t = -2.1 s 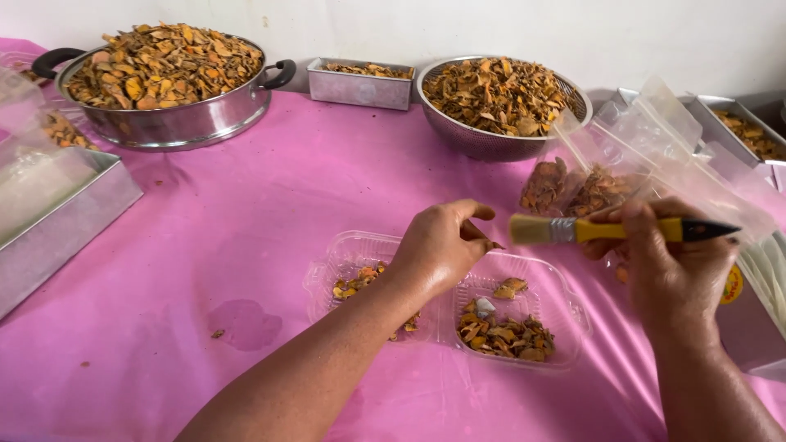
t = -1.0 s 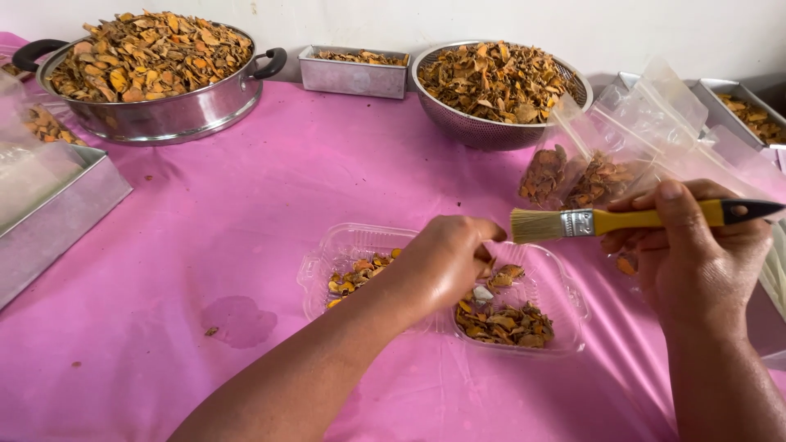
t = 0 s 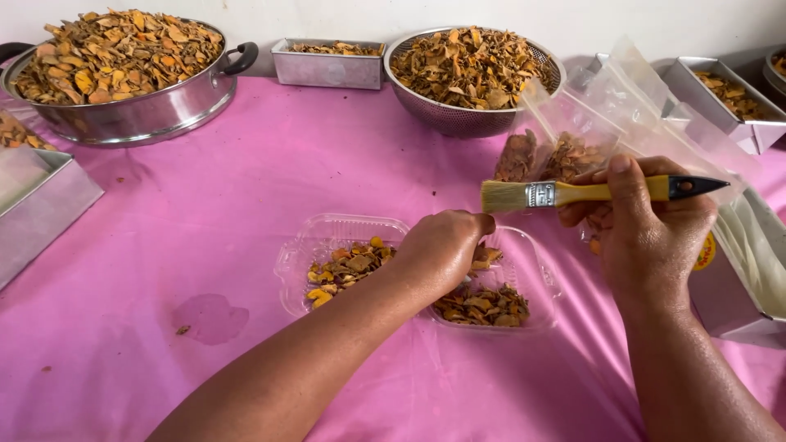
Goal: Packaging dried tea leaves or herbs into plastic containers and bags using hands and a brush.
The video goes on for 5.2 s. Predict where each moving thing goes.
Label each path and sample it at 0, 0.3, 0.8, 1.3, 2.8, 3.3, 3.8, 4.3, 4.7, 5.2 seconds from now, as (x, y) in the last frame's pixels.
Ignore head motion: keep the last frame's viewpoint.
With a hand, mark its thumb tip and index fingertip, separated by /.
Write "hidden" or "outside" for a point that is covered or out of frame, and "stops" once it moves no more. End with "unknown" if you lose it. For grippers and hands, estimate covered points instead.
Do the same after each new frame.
yellow-handled paintbrush: (599, 192) (618, 185) (624, 181) (615, 185) (590, 196) (589, 194) (596, 192) (573, 208) (589, 189) (593, 190)
left hand: (457, 246)/(495, 233) (484, 308)/(491, 315) (443, 310)/(459, 329) (462, 307)/(475, 304) (443, 298)/(453, 300) (414, 304)/(434, 312) (433, 274)/(447, 278) (435, 245)/(434, 235) (437, 242)/(443, 235) (427, 268)/(445, 289)
right hand: (616, 156)/(602, 182) (639, 148)/(623, 178) (649, 144)/(635, 175) (640, 147)/(626, 178) (604, 157)/(586, 187) (607, 156)/(593, 186) (613, 151)/(601, 186) (602, 167)/(578, 195) (611, 149)/(602, 178) (612, 148)/(608, 178)

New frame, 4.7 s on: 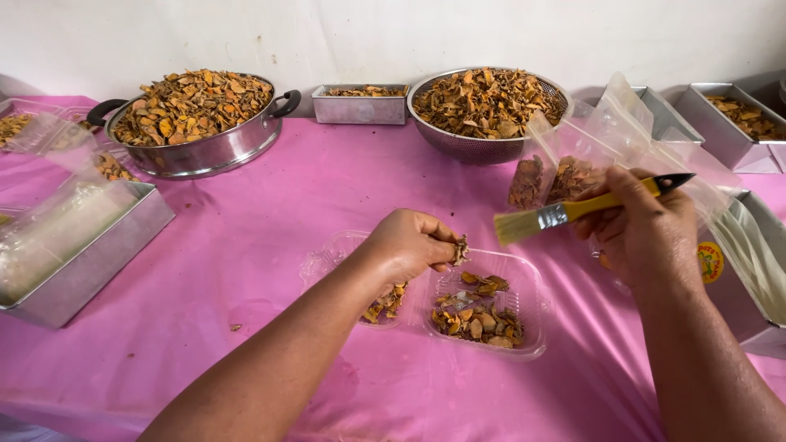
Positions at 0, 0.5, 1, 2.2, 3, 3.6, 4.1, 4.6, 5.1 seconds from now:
yellow-handled paintbrush: (589, 205) (592, 205) (590, 205) (569, 213) (580, 210) (583, 210) (551, 243) (594, 202) (585, 209)
dried herb slice: hidden hidden hidden hidden hidden hidden (454, 253) (480, 260) hidden
left hand: (454, 253)/(460, 247) (446, 279)/(462, 297) (442, 309)/(452, 321) (476, 263)/(475, 255) (439, 319)/(462, 330) (444, 306)/(459, 320) (450, 256)/(448, 251) (479, 266)/(475, 263) (440, 312)/(454, 325)
right hand: (607, 170)/(600, 195) (607, 168)/(604, 194) (603, 170)/(602, 195) (579, 186)/(572, 203) (590, 176)/(579, 204) (594, 174)/(588, 204) (561, 213)/(548, 227) (617, 169)/(606, 202) (601, 175)/(594, 204)

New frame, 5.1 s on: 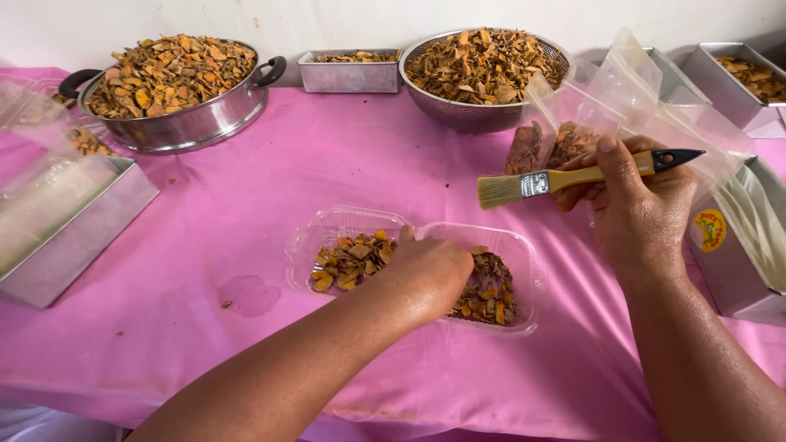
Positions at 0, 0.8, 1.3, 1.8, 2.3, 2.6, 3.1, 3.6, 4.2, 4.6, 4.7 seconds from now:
yellow-handled paintbrush: (585, 176) (588, 176) (549, 211) (549, 202) (576, 184) (585, 179) (589, 176) (585, 181) (547, 201) (574, 183) (575, 183)
dried herb slice: hidden (458, 278) (440, 224) (449, 228) hidden hidden hidden hidden hidden hidden hidden
dried herb slice: hidden hidden hidden hidden hidden hidden hidden (471, 260) (446, 242) (484, 244) hidden
left hand: (434, 285)/(447, 299) (449, 275)/(458, 279) (441, 220)/(442, 215) (455, 240)/(459, 226) (477, 240)/(488, 235) (453, 252)/(482, 243) (464, 316)/(475, 326) (467, 266)/(470, 267) (448, 245)/(453, 244) (489, 253)/(480, 262) (486, 249)/(473, 260)
right hand: (603, 139)/(595, 170) (606, 140)/(597, 174) (560, 173)/(559, 189) (565, 164)/(569, 179) (584, 146)/(577, 169) (594, 139)/(587, 167) (602, 137)/(603, 169) (603, 143)/(595, 176) (556, 170)/(541, 191) (586, 144)/(578, 176) (588, 146)/(579, 174)

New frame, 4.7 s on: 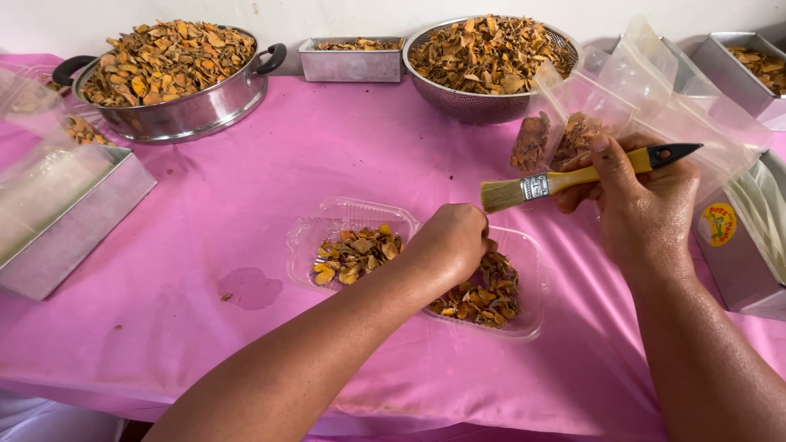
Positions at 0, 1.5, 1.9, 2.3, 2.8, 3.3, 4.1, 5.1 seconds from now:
yellow-handled paintbrush: (585, 176) (579, 178) (582, 176) (579, 187) (572, 179) (550, 215) (577, 187) (589, 185)
left hand: (491, 242)/(478, 254) (445, 298)/(468, 310) (450, 294)/(465, 303) (463, 255)/(458, 248) (461, 259)/(449, 248) (460, 240)/(457, 241) (452, 312)/(462, 327) (454, 218)/(456, 216)
right hand: (599, 137)/(589, 166) (590, 141)/(576, 168) (593, 139)/(582, 168) (600, 160)/(595, 177) (585, 151)/(576, 171) (544, 182)/(533, 210) (575, 149)/(569, 174) (589, 153)/(589, 173)

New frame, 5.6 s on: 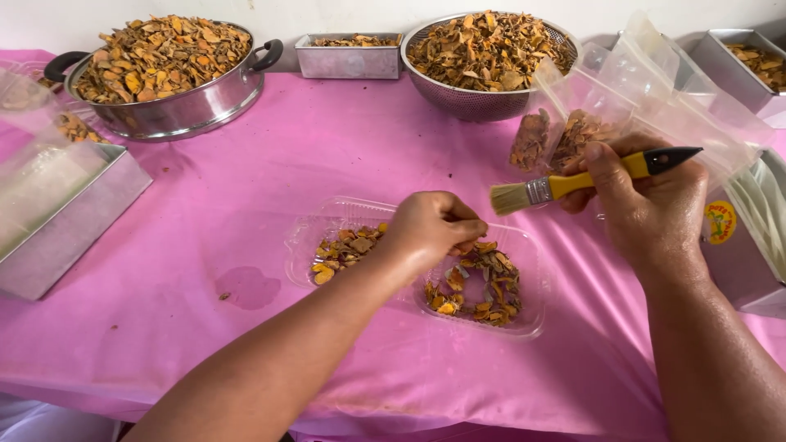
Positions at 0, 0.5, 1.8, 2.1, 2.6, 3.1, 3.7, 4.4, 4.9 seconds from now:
yellow-handled paintbrush: (589, 179) (597, 177) (572, 206) (582, 190) (604, 171) (602, 176) (600, 176) (601, 176) (556, 209)
dried herb slice: hidden hidden (458, 245) (462, 240) (480, 231) hidden hidden hidden hidden
left hand: (487, 229)/(482, 228) (461, 301)/(477, 315) (462, 248)/(461, 233) (459, 234)/(462, 229) (480, 236)/(485, 230) (474, 307)/(450, 301) (438, 298)/(439, 308) (448, 297)/(450, 297) (459, 255)/(461, 228)
right hand: (588, 145)/(583, 168) (597, 139)/(591, 173) (585, 176)/(585, 196) (597, 159)/(590, 180) (616, 127)/(612, 149) (608, 131)/(601, 163) (609, 131)/(604, 165) (608, 131)/(603, 166) (569, 178)/(565, 197)

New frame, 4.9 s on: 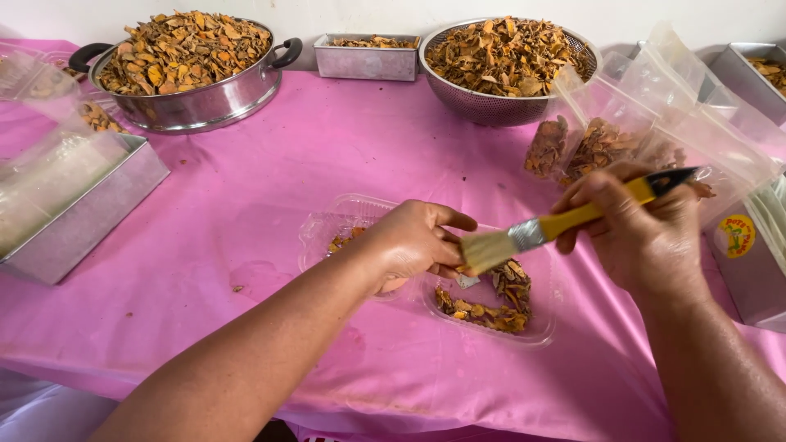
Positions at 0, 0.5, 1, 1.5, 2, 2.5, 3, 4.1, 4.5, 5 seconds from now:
yellow-handled paintbrush: (577, 216) (582, 211) (639, 178) (632, 183) (627, 181) (613, 201) (592, 190) (616, 185) stops
dried herb slice: (464, 268) (464, 243) (475, 244) hidden hidden hidden hidden hidden hidden hidden
dried herb slice: hidden hidden hidden hidden hidden (483, 267) (467, 242) hidden hidden hidden
left hand: (474, 258)/(475, 232) (461, 238)/(456, 219) (478, 236)/(474, 212) (502, 317)/(488, 281) (471, 327)/(489, 317) (481, 269)/(483, 266) (470, 250)/(471, 245) (477, 312)/(466, 305) (446, 309)/(457, 320) (444, 305)/(454, 320)
right hand: (592, 185)/(587, 204) (583, 183)/(577, 210) (652, 137)/(652, 170) (645, 141)/(636, 170) (636, 140)/(626, 169) (629, 170)/(615, 196) (601, 167)/(594, 182) (625, 147)/(618, 173) stops

